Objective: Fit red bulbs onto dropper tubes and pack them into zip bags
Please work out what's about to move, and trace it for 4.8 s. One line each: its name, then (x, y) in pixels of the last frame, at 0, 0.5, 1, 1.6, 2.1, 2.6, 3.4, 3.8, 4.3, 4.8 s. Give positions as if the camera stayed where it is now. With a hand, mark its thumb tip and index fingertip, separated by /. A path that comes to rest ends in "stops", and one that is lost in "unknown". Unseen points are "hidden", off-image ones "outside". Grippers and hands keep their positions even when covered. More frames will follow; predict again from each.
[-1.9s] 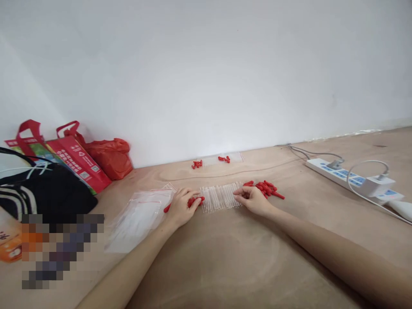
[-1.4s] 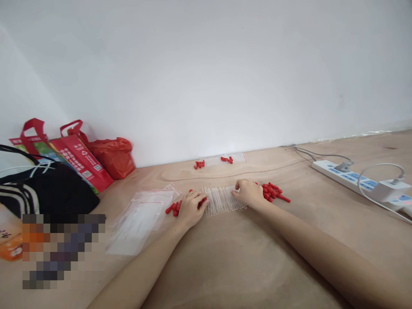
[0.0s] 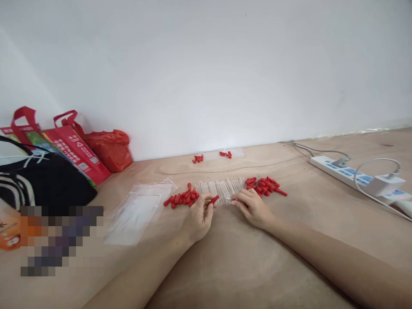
red rubber bulb: (213, 201) (211, 202) (211, 202) (212, 201) (213, 205) (216, 209) (215, 208) (211, 207) (231, 172) (237, 177)
clear dropper tube: (229, 199) (225, 198) (224, 199) (223, 200) (223, 204) (225, 208) (224, 206) (223, 206) (240, 180) (242, 187)
left hand: (212, 205)/(215, 198) (215, 204)/(211, 204) (216, 204)/(216, 200) (215, 202)/(218, 201) (217, 206)/(219, 207) (220, 210)/(220, 212) (221, 209)/(220, 211) (215, 207)/(214, 209) (208, 202)/(206, 191) (211, 205)/(210, 198)
right hand: (233, 202)/(232, 204) (233, 202)/(224, 199) (231, 202)/(225, 201) (230, 205)/(224, 201) (232, 206)/(224, 205) (232, 207)/(225, 208) (228, 207)/(223, 208) (231, 206)/(228, 208) (245, 184)/(245, 188) (240, 187)/(241, 190)

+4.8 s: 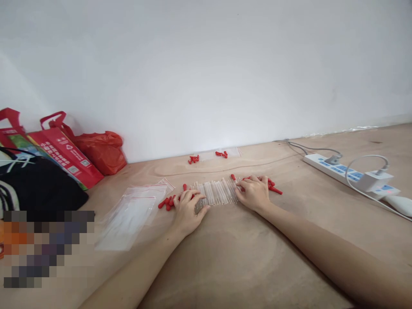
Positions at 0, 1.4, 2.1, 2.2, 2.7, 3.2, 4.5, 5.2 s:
red rubber bulb: hidden hidden (236, 191) (232, 195) (225, 205) (227, 207) (227, 211) (245, 169)
clear dropper tube: hidden hidden (210, 190) (212, 203) (215, 206) (217, 207) (218, 211) (242, 187)
left hand: (207, 206)/(206, 199) (209, 185)/(203, 188) (211, 193)/(211, 194) (210, 205)/(209, 206) (209, 207)/(213, 208) (212, 210)/(216, 208) (216, 213)/(221, 213) (206, 201)/(204, 194)
right hand: (236, 187)/(238, 189) (235, 197)/(237, 197) (235, 195)/(232, 191) (233, 198)/(227, 195) (227, 207)/(218, 204) (225, 210)/(219, 208) (223, 216)/(220, 215) (242, 163)/(241, 161)

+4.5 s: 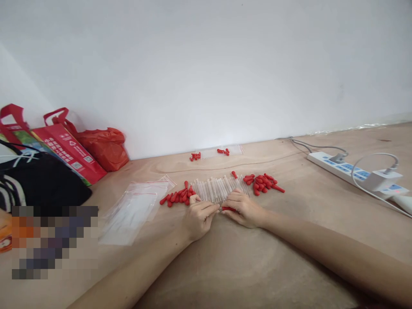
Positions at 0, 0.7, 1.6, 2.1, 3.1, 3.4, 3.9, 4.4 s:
red rubber bulb: (228, 209) (247, 166) (238, 175) stops
clear dropper tube: (219, 209) (244, 184) stops
red rubber bulb: hidden hidden hidden (238, 182) (232, 201) (232, 202) (229, 206) (231, 207)
clear dropper tube: hidden hidden hidden hidden (210, 184) (216, 206) (217, 207) (219, 208)
left hand: (217, 210)/(222, 211) (207, 198)/(205, 191) (206, 200)/(206, 200) (210, 190)/(205, 190) (210, 183)/(209, 186) (208, 207)/(214, 206) (211, 208)/(217, 208) (212, 210)/(219, 209)
right hand: (224, 213)/(222, 212) (243, 160)/(243, 159) (246, 179)/(246, 179) (236, 187)/(232, 179) (234, 204)/(229, 205) (234, 205)/(227, 204) (231, 210)/(224, 209) (228, 212)/(226, 211)

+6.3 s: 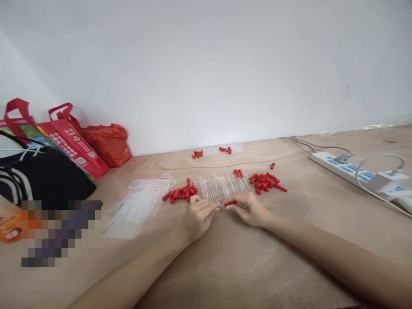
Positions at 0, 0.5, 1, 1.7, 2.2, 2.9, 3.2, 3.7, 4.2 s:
red rubber bulb: (230, 203) (241, 179) (247, 164) (243, 170) stops
clear dropper tube: (221, 206) (226, 192) (249, 181) stops
red rubber bulb: (273, 166) (273, 166) (273, 166) hidden hidden (235, 200) (234, 199) (234, 205) (233, 206)
clear dropper tube: hidden hidden hidden hidden hidden hidden (209, 190) (221, 207) (223, 209)
left hand: (217, 208)/(223, 206) (217, 207)/(216, 192) (214, 205)/(217, 198) (215, 205)/(216, 200) (211, 183)/(209, 184) (211, 163)/(210, 166) (211, 192)/(214, 195) (215, 211)/(223, 206) (215, 212)/(224, 209)
right hand: (227, 207)/(223, 208) (235, 183)/(232, 175) (247, 169)/(244, 167) (257, 161)/(259, 159) (272, 168)/(271, 167) (232, 205)/(237, 202) (231, 204)/(227, 200) (231, 209)/(224, 207) (230, 211)/(228, 212)

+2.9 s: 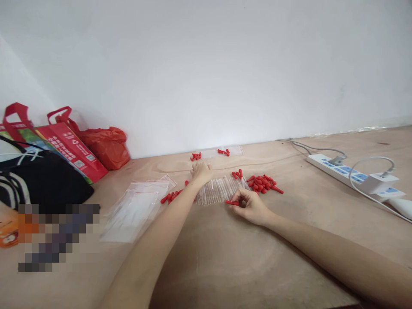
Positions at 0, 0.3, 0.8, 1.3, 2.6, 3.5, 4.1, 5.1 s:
red rubber bulb: (232, 203) (231, 202) (231, 208) (231, 209) (233, 210) (251, 170) (244, 174) (245, 177)
clear dropper tube: hidden (207, 193) (219, 209) (221, 212) (220, 212) (255, 189) (248, 186) (250, 189)
left hand: (210, 165)/(208, 169) (209, 195)/(213, 198) (213, 213)/(222, 208) (213, 215)/(222, 211) (215, 214)/(216, 216) (216, 213)/(218, 200) (216, 212)/(218, 205) (201, 191)/(198, 191)
right hand: (231, 207)/(235, 205) (229, 206)/(225, 202) (229, 211)/(223, 209) (228, 214)/(226, 214) (231, 215)/(228, 214) (250, 164)/(248, 166) (244, 168)/(245, 169) (259, 176)/(261, 179)

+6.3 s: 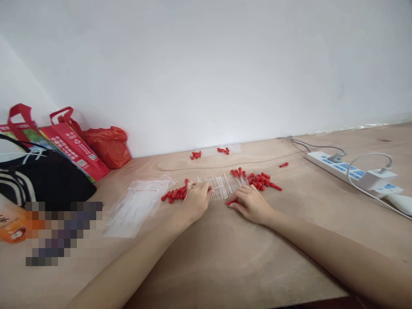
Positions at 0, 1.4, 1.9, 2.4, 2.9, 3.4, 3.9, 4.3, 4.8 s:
red rubber bulb: (231, 202) (230, 209) (231, 211) (229, 212) (235, 183) (246, 165) hidden hidden hidden
clear dropper tube: (214, 188) (221, 209) (222, 211) (220, 213) (223, 195) (250, 181) hidden hidden hidden
red rubber bulb: (284, 165) (284, 165) (284, 165) (284, 165) (284, 165) (271, 167) (261, 168) (255, 169) (231, 188)
left hand: (211, 190)/(213, 194) (213, 208)/(219, 208) (216, 211)/(221, 212) (218, 211)/(222, 213) (216, 206)/(218, 196) (208, 202)/(209, 197) (207, 202)/(208, 198) (204, 195)/(203, 192) (203, 185)/(198, 187)
right hand: (231, 205)/(232, 202) (228, 213)/(225, 212) (227, 216)/(225, 214) (225, 215)/(224, 214) (233, 185)/(229, 176) (245, 168)/(244, 166) (254, 168)/(255, 169) (253, 170)/(255, 171) (235, 192)/(227, 189)

